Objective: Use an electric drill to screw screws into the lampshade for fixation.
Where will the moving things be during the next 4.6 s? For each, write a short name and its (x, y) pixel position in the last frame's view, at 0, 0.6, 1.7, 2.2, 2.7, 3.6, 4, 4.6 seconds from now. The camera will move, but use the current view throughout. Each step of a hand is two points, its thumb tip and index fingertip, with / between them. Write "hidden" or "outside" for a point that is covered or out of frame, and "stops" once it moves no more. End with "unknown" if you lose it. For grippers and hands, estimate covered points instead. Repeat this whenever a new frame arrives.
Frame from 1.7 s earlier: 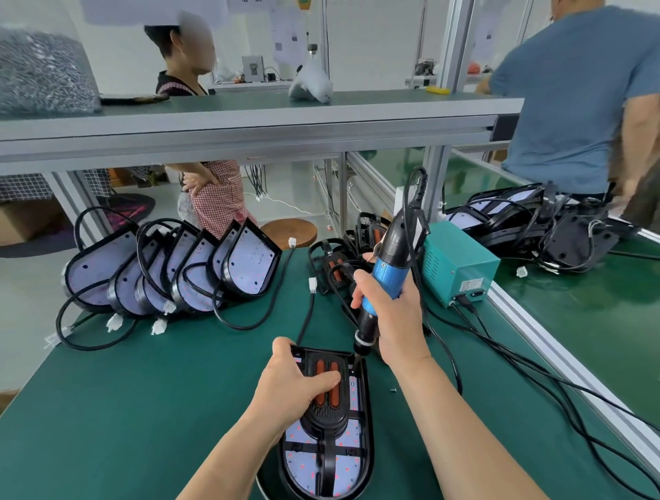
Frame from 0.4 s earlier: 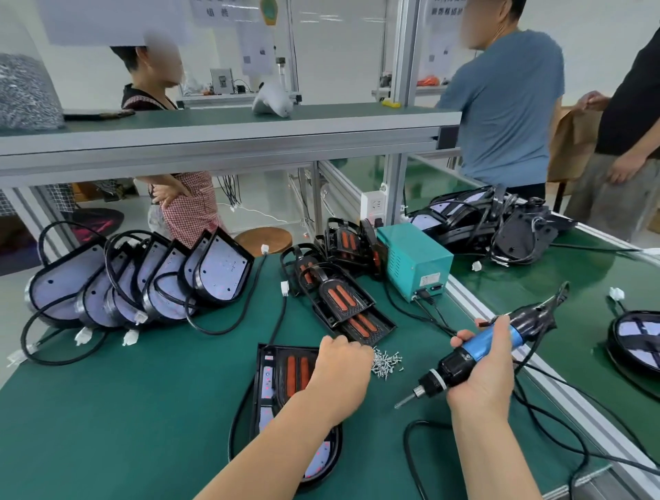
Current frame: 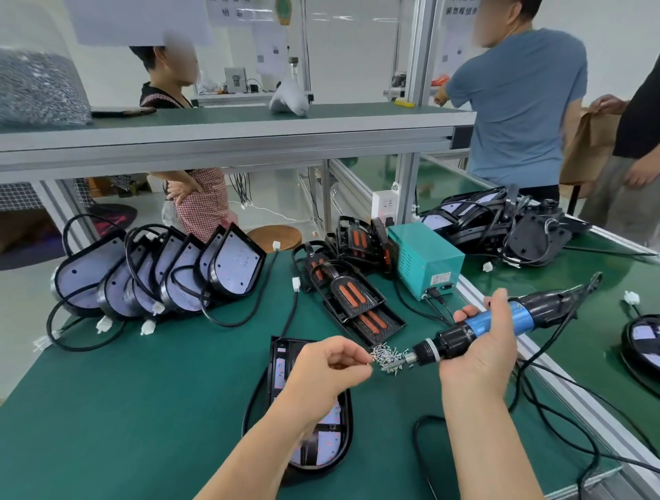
blue and black electric screwdriver: (486, 331) (470, 313) (459, 290) (456, 294) (460, 297) (445, 295) (433, 301) (409, 297)
small silver screw: (372, 362) (355, 370) (329, 370) (328, 375) (326, 380) (314, 384) (310, 392) (323, 392)
left hand: (370, 371)/(370, 365) (355, 377)/(354, 371) (321, 380)/(320, 344) (323, 378)/(319, 344) (326, 387)/(318, 355) (311, 390)/(304, 363) (304, 395)/(307, 361) (317, 396)/(309, 348)

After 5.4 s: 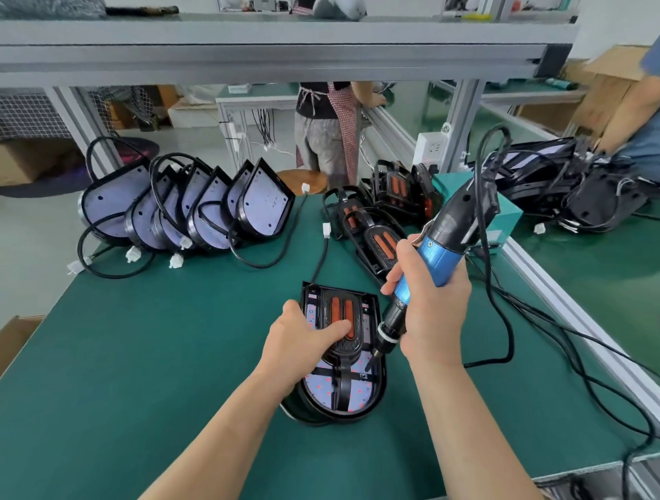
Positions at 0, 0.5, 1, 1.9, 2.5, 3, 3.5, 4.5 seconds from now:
blue and black electric screwdriver: (435, 262) (417, 264) (406, 282) (519, 315) (517, 315) (518, 317) (526, 276) (502, 247)
small silver screw: hidden hidden hidden hidden hidden hidden (389, 324) (363, 318)
left hand: (350, 320)/(311, 320) (350, 319)/(313, 318) (352, 320)/(315, 317) (397, 301)/(399, 305) (424, 319)/(417, 313) (423, 310)/(430, 314) (387, 326)/(385, 318) (361, 328)/(364, 304)
right hand: (401, 245)/(410, 245) (381, 251)/(392, 252) (362, 277)/(375, 272) (532, 287)/(507, 289) (531, 287)/(505, 289) (531, 288)/(506, 290) (531, 239)/(515, 252) (488, 211)/(484, 221)

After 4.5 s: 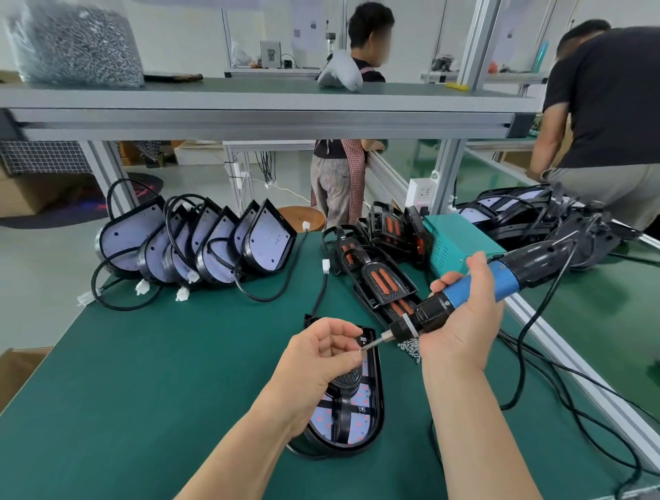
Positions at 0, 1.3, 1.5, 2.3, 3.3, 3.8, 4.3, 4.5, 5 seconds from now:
blue and black electric screwdriver: (485, 285) (474, 283) (473, 278) (376, 243) (361, 239) (348, 244) (363, 246) (436, 244) (525, 325)
black lamp with orange-striped shade: (345, 390) (345, 390) (345, 390) (341, 386) (339, 383) (338, 383) (342, 383) (348, 380) (363, 384)
small silver screw: (362, 349) (351, 347) (350, 344) (316, 335) (311, 329) (310, 328) hidden hidden hidden
left hand: (360, 359)/(363, 336) (344, 351)/(354, 328) (348, 351)/(356, 332) (341, 355)/(321, 357) (340, 354)/(321, 353) (342, 355)/(318, 356) (348, 356)/(331, 350) (351, 355)/(338, 350) (388, 325)/(381, 319)
right hand: (471, 253)/(468, 261) (455, 257)/(459, 262) (455, 250)/(460, 255) (352, 227)/(363, 232) (336, 223)/(347, 229) (318, 235)/(333, 237) (332, 231)/(342, 227) (416, 218)/(422, 219) (546, 301)/(517, 309)

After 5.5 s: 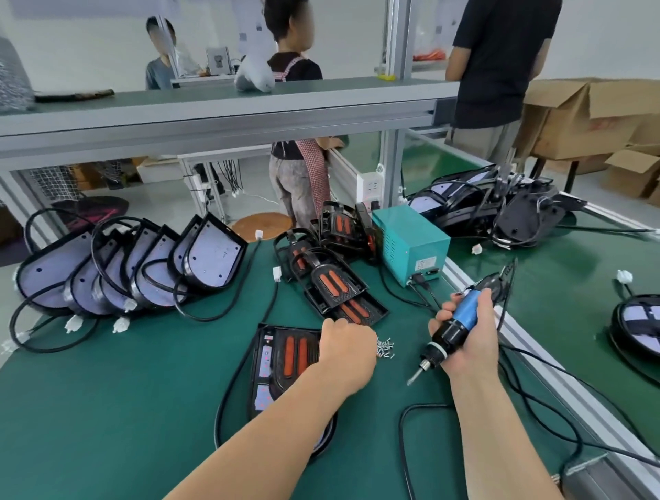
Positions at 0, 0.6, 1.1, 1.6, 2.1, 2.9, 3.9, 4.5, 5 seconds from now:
blue and black electric screwdriver: (467, 309) (463, 312) (419, 284) (395, 272) (389, 275) (391, 277) (400, 296) (371, 284) (276, 304)
black lamp with orange-striped shade: (289, 379) (289, 379) (289, 379) (289, 379) (289, 379) (289, 379) (289, 379) (289, 379) (281, 399)
small silver screw: hidden (349, 340) (325, 345) (298, 348) (295, 351) (300, 350) (294, 356) (291, 371) (261, 407)
left hand: (362, 350)/(355, 354) (342, 323)/(347, 329) (312, 343)/(315, 338) (300, 358)/(298, 348) (297, 361)/(299, 350) (299, 360)/(298, 349) (292, 360)/(291, 344) (255, 356)/(242, 348) (291, 350)/(272, 376)
right hand: (480, 287)/(453, 298) (465, 281)/(451, 293) (430, 244)/(421, 259) (407, 230)/(404, 240) (401, 234)/(399, 242) (401, 233)/(403, 240) (403, 255)/(405, 265) (382, 242)/(387, 247) (297, 267)/(308, 270)

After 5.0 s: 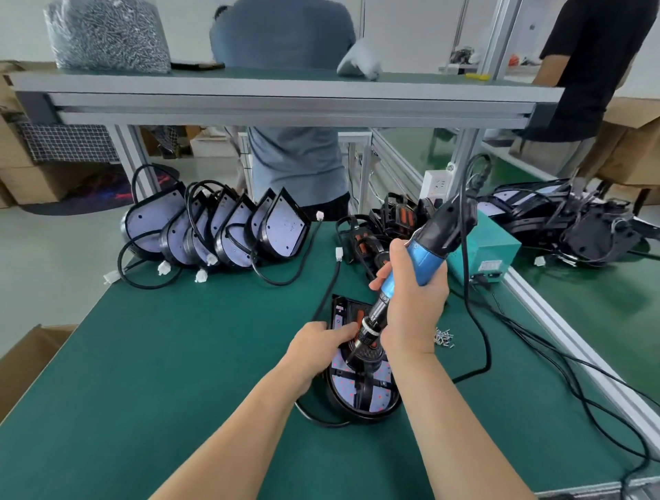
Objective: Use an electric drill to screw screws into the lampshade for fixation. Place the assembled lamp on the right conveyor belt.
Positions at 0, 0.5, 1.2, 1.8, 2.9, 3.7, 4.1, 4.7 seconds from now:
blue and black electric screwdriver: (421, 262) (402, 269) (390, 273) (393, 276) (495, 322) (523, 353) stops
black lamp with orange-striped shade: (363, 359) (360, 361) (359, 362) (364, 361) (369, 356) (381, 356) (368, 315) (354, 314)
left hand: (360, 322)/(338, 343) (359, 326)/(344, 343) (351, 332)/(341, 343) (354, 328)/(338, 342) (355, 321)/(330, 338) (379, 321)/(370, 302) (358, 290)/(347, 266) (316, 285)/(322, 286)
right hand: (395, 243)/(401, 248) (376, 250)/(383, 254) (359, 261)/(370, 266) (368, 257)/(371, 253) (472, 313)/(493, 324) (402, 299)/(407, 263) (388, 282)/(370, 284) (361, 302)/(359, 290)

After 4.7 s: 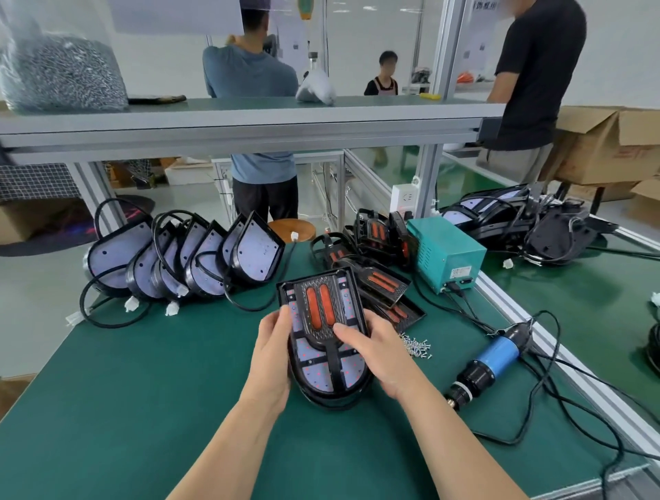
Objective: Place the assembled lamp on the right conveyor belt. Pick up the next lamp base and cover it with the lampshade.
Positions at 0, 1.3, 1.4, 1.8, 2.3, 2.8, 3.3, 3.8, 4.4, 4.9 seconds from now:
black lamp with orange-striped shade: (324, 335) (536, 275) (563, 277) (616, 286) (642, 284) (647, 290) (631, 289) stops
left hand: (288, 308)/(296, 308) (367, 347)/(338, 316) (371, 345)/(341, 313) (392, 345)/(341, 346) (381, 358)/(346, 347) (388, 342)/(345, 352) (388, 339)/(346, 357) (373, 347)/(342, 317) (330, 345)/(325, 320) (242, 257)/(213, 252)
right hand: (333, 321)/(331, 309) (542, 279)/(536, 274) (569, 277)/(563, 275) (624, 283)/(616, 303) (627, 280)/(639, 299) (636, 277)/(649, 299) (607, 293)/(615, 300) (468, 298)/(496, 294) (348, 342)/(348, 317) (335, 341)/(329, 330)

